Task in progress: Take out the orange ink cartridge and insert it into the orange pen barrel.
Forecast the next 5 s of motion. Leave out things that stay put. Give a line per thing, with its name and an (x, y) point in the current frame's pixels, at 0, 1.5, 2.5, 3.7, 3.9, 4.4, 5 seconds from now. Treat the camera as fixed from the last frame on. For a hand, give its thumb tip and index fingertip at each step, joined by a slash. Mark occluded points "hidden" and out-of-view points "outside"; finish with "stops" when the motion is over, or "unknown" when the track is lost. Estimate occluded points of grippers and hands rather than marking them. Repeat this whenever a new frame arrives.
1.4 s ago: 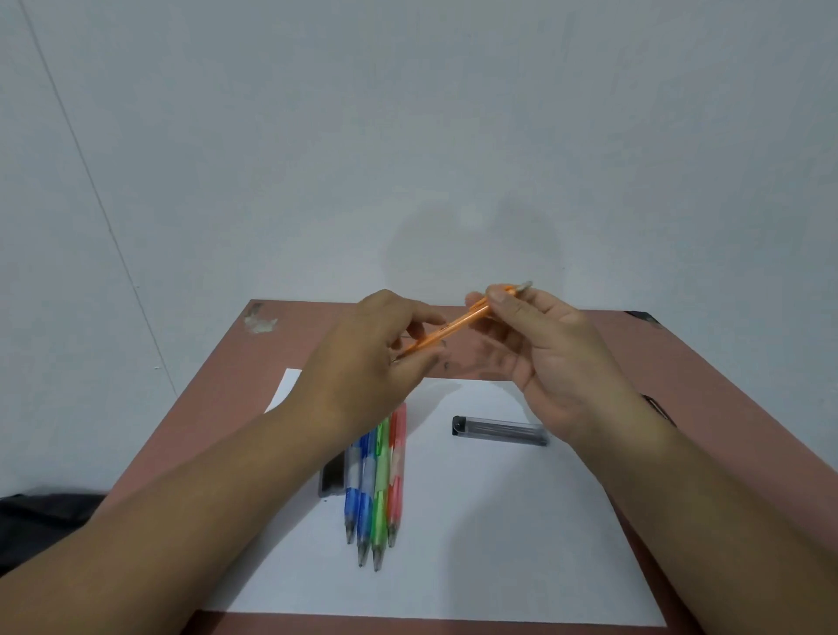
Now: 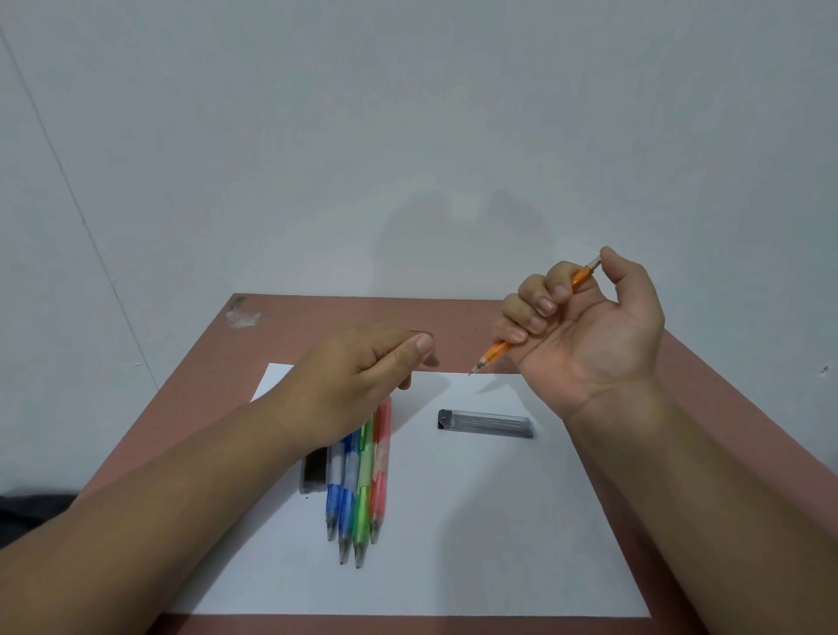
left hand: (421, 332)/(436, 363) (439, 385)/(442, 358) (439, 385)/(452, 359) (443, 397)/(466, 367) (446, 397)/(471, 365) (450, 394)/(471, 366) (448, 387)/(467, 366)

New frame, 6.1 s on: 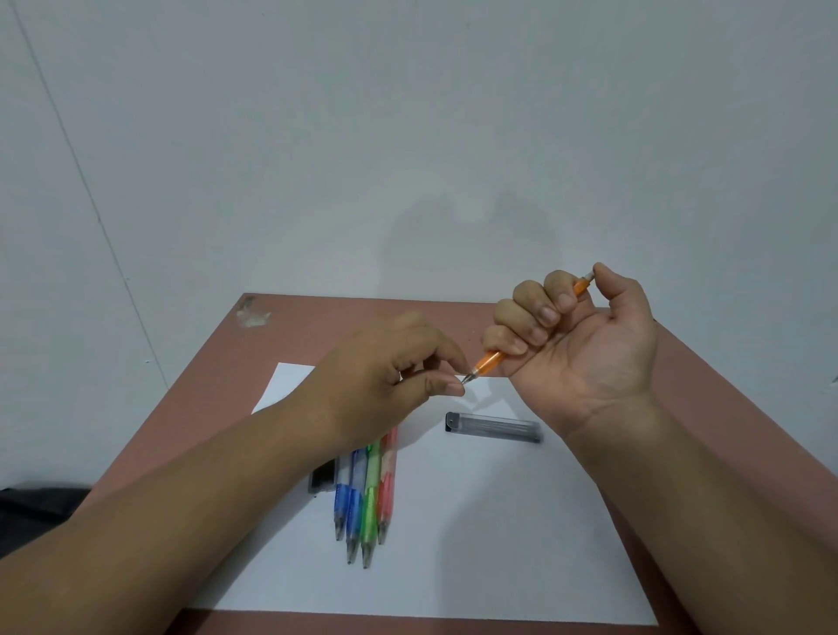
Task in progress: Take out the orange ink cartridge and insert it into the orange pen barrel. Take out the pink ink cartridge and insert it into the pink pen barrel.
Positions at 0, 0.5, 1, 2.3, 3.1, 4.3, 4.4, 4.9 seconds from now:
orange mechanical pencil: (529, 326) (528, 317) (510, 297) (732, 437) (717, 469) stops
pink mechanical pencil: (388, 470) (388, 470) (388, 470) (388, 470) (388, 470) (378, 367) (378, 359) (360, 363)
left hand: (463, 380)/(471, 357) (462, 373)/(464, 357) (484, 376)/(474, 368) (647, 490)/(629, 413) (304, 422)/(330, 384) (385, 379)/(383, 330) (386, 361)/(387, 340) (366, 366)/(371, 370)
right hand: (584, 268)/(565, 311) (581, 249)/(545, 286) (482, 287)/(493, 249) (689, 414)/(690, 457) (410, 408)/(384, 389) (419, 353)/(414, 352) (414, 355)/(408, 350) (475, 421)/(480, 424)

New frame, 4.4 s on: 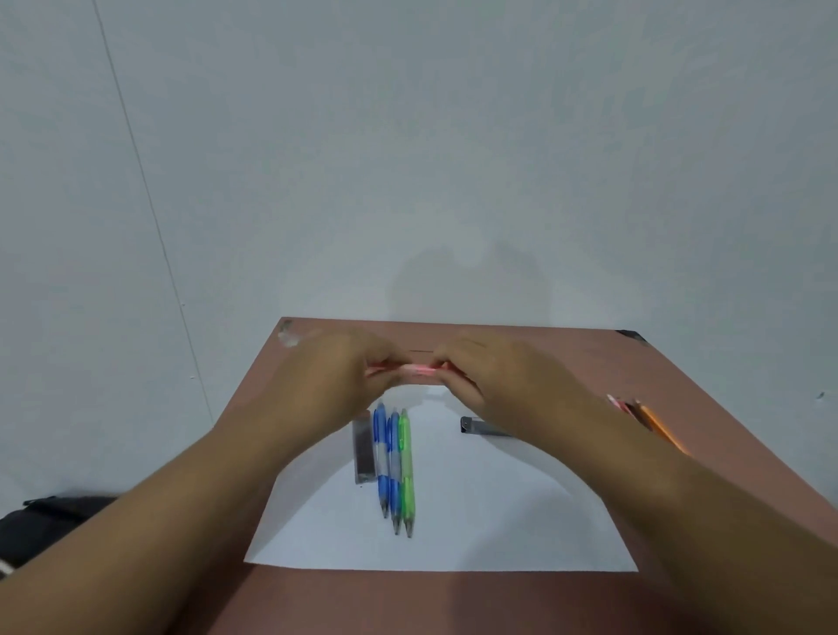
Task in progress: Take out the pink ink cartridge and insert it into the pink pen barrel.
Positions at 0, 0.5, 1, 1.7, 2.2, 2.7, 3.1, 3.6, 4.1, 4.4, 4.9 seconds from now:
pink mechanical pencil: (415, 371) (398, 374) (346, 370) (343, 372) (354, 372) (350, 372) (353, 372) (356, 374) (357, 377) (360, 377) (364, 372)
clear lead case with black cap: (490, 427) (498, 429) (355, 472) (313, 525) stops
small clear pencil cap: hidden (451, 356) (407, 345) (404, 348) (414, 355) (440, 380) (440, 381) stops
tiny white pencil eraser: hidden hidden hidden hidden hidden (407, 357) (408, 360) (414, 363) (434, 362) (447, 395) (444, 399)
left hand: (416, 374)/(416, 357) (396, 379)/(401, 382) (357, 373)/(358, 373) (354, 375)/(358, 369) (361, 377)/(370, 368) (358, 375)/(363, 367) (357, 378)/(365, 370) (362, 381)/(369, 372) (362, 385)/(365, 382) (363, 387)/(366, 382) (365, 381)/(371, 373)
right hand: (438, 369)/(432, 365) (487, 426)/(492, 429) (340, 473)/(363, 479) (332, 436)/(347, 424) (416, 356)/(409, 359) (450, 375)/(448, 389) (448, 384)/(448, 396) (415, 361)/(415, 369) (438, 362)/(442, 371) (456, 389)/(457, 402) (427, 378)/(419, 348)

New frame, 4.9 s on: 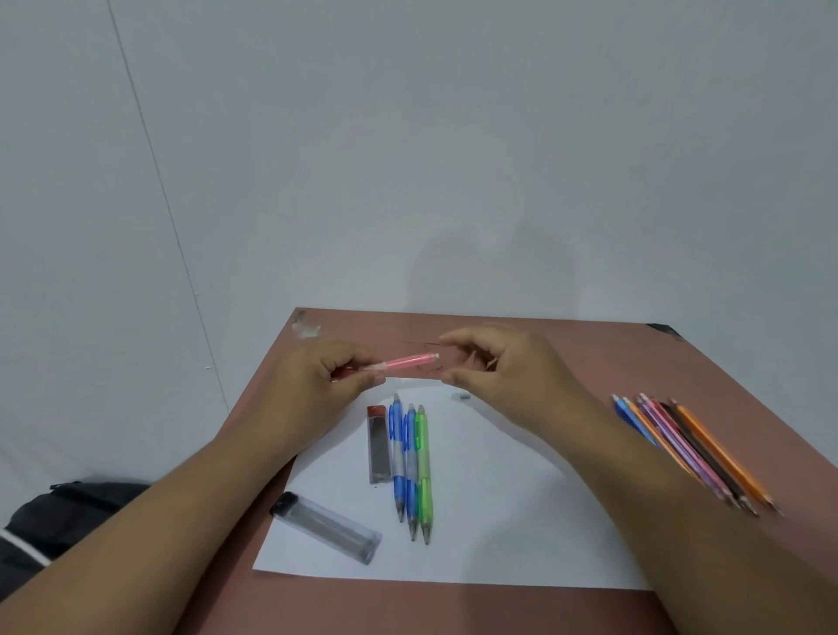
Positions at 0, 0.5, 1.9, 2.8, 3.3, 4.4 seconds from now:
pink mechanical pencil: (380, 367) (431, 345) (448, 371) stops
clear lead case with red cap: (378, 444) (378, 444) (378, 444) (379, 417) (452, 345) (467, 342)
left hand: (381, 376)/(387, 368) (380, 374)/(379, 346) (368, 378)/(371, 377) (354, 356)/(362, 362) (454, 321)/(454, 317) (458, 338)/(447, 331)
right hand: (446, 373)/(438, 342) (483, 340)/(476, 340) (431, 423)/(409, 412) (372, 463)/(362, 355) (440, 394)/(462, 276) (460, 353)/(463, 315)

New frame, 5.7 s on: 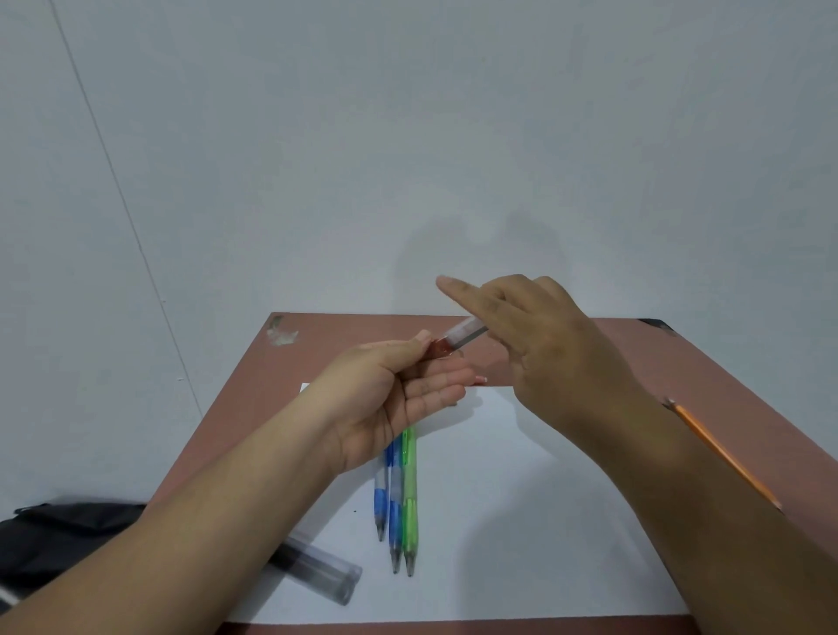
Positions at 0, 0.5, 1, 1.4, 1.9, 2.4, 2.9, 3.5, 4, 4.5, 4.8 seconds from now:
clear lead case with red cap: (465, 333) (474, 331) (460, 330) (460, 329) (460, 330) (483, 318) (490, 327) (511, 320) (512, 333) (478, 376) (465, 418)
thin pencil lead: hidden hidden (385, 418) (385, 416) (389, 417) (413, 381) (437, 346) (423, 336) stops
left hand: (430, 338)/(456, 359) (407, 316)/(457, 362) (401, 311)/(457, 363) (404, 311)/(458, 365) (405, 312)/(461, 367) (410, 335)/(422, 354) (420, 341)/(428, 353) (401, 325)/(406, 340) (389, 317)/(393, 325) (385, 321)/(389, 330) (388, 323)/(390, 334)
right hand: (525, 342)/(451, 290) (530, 341)/(454, 303) (519, 335)/(449, 324) (519, 336)/(432, 303) (510, 340)/(437, 262) (522, 330)/(484, 258) (515, 335)/(497, 263) (539, 338)/(511, 296) (495, 345)/(510, 321) (462, 388)/(466, 323) (470, 438)/(424, 374)

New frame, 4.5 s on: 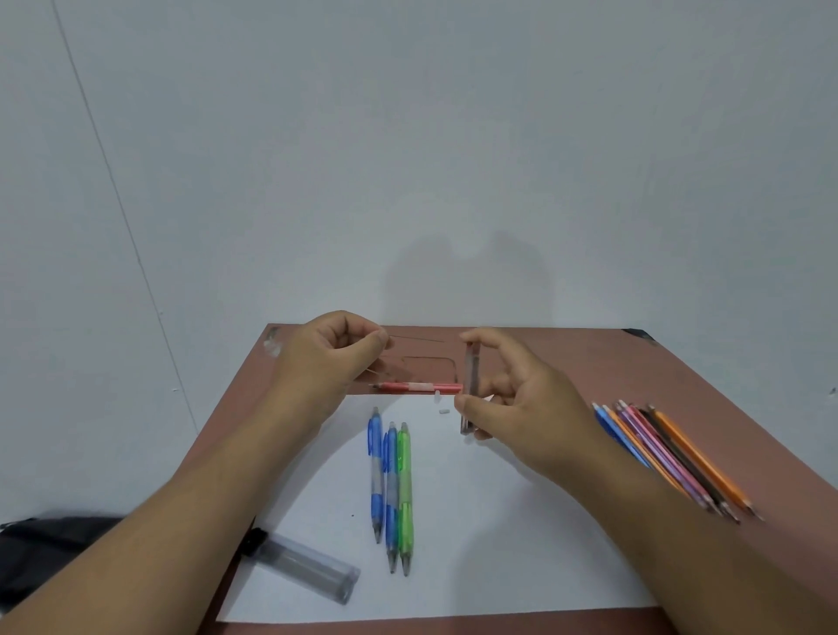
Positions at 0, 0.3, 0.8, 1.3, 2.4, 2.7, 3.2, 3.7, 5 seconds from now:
pink mechanical pencil: (423, 388) (423, 388) (423, 388) (431, 387) (418, 356) (418, 357) (423, 357) (426, 357) (430, 357)
clear lead case with red cap: (470, 385) (458, 424) (466, 463) stops
thin pencil lead: (412, 339) (415, 343) (454, 372) (494, 375) (524, 322) stops
left hand: (381, 332)/(385, 341) (384, 334)/(386, 346) (430, 364)/(434, 370) (423, 366)/(425, 372) (404, 361)/(418, 358) (403, 360)/(418, 357) (408, 363)/(421, 361) stops
right hand: (455, 397)/(458, 335) (462, 444)/(418, 383) (473, 385)/(458, 362) (487, 371)/(472, 365) (507, 328)/(505, 323) (511, 326)/(510, 320) (511, 329)/(506, 320) (511, 328)/(502, 319) (510, 331)/(505, 330)

